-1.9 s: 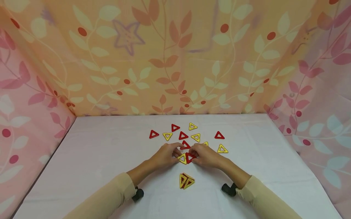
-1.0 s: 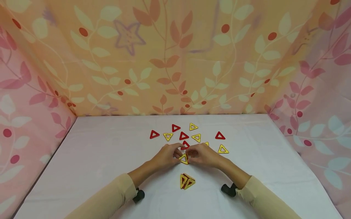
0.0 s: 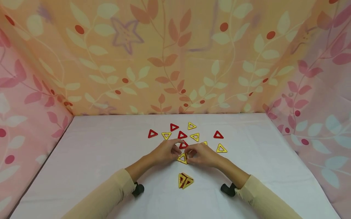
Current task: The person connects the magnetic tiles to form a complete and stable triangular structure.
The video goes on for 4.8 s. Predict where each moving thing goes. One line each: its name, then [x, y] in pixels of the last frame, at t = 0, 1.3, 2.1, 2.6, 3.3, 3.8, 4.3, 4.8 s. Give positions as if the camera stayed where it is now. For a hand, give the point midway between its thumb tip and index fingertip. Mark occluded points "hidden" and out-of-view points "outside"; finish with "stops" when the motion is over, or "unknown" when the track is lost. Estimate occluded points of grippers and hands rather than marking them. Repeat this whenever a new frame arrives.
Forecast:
red triangular magnetic tile: [184, 145] [183, 146] [178, 148] [178, 153] [178, 154] [179, 154] stops
left hand: [181, 150] [183, 142] [177, 145] [177, 150] [177, 148] [178, 147] [180, 149] [182, 151]

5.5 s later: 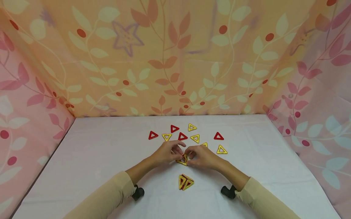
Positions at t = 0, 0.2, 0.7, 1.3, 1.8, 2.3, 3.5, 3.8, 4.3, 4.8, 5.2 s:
yellow triangular magnetic tile: [222, 150] [222, 150] [222, 150] [222, 150] [222, 150] [222, 150] [222, 150] [222, 150] [221, 150] [216, 154] [210, 158]
right hand: [185, 160] [184, 160] [185, 161] [186, 158] [185, 157] [183, 157] [201, 150] [215, 148] [218, 151] [214, 155] [208, 159]

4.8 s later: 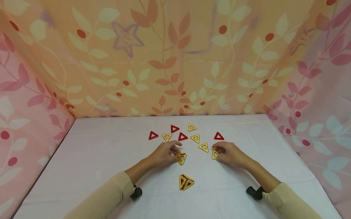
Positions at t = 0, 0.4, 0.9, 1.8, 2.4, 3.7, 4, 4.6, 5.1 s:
yellow triangular magnetic tile: [216, 155] [210, 158] [203, 160] [195, 161] [192, 161] [188, 160] [188, 160] [187, 158] [186, 158]
right hand: [214, 155] [208, 159] [200, 161] [193, 161] [191, 161] [188, 160] [188, 160] [187, 157] [185, 157]

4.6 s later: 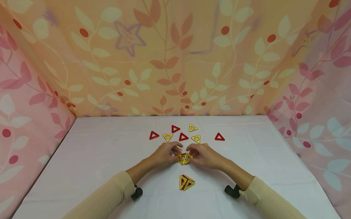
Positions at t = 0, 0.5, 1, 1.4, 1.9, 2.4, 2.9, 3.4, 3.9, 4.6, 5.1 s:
yellow triangular magnetic tile: [183, 159] [183, 159] [182, 159] [181, 159] [180, 159] [181, 161] [183, 165] [184, 168] stops
red triangular magnetic tile: [183, 156] [183, 156] [183, 156] [184, 157] [185, 157] [185, 159] [186, 162] [187, 164] stops
right hand: [187, 158] [186, 157] [184, 157] [183, 157] [185, 157] [185, 161] [186, 163] [186, 165] [190, 161] [206, 148] [206, 149]

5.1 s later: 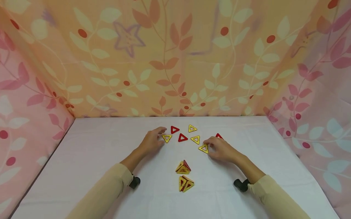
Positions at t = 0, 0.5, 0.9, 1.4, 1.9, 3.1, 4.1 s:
yellow triangular magnetic tile: [167, 138] [168, 139] [170, 143] [173, 148] [177, 151] [181, 152] [180, 152]
yellow triangular magnetic tile: [204, 148] [203, 150] [200, 151] [196, 152] [192, 152] [188, 152] [187, 152]
left hand: [164, 136] [166, 138] [168, 142] [172, 145] [175, 148] [180, 150] [180, 149]
right hand: [205, 149] [203, 150] [199, 152] [196, 152] [191, 152] [187, 152] [187, 153]

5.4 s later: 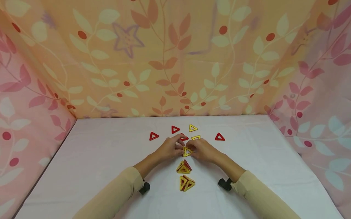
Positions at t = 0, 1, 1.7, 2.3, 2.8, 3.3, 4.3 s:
red triangular magnetic tile: [220, 137] [220, 137] [218, 137] [214, 140] [209, 144] [204, 147] [196, 148]
right hand: [187, 152] [218, 134] [218, 137] [214, 141] [209, 144] [202, 147] [195, 147]

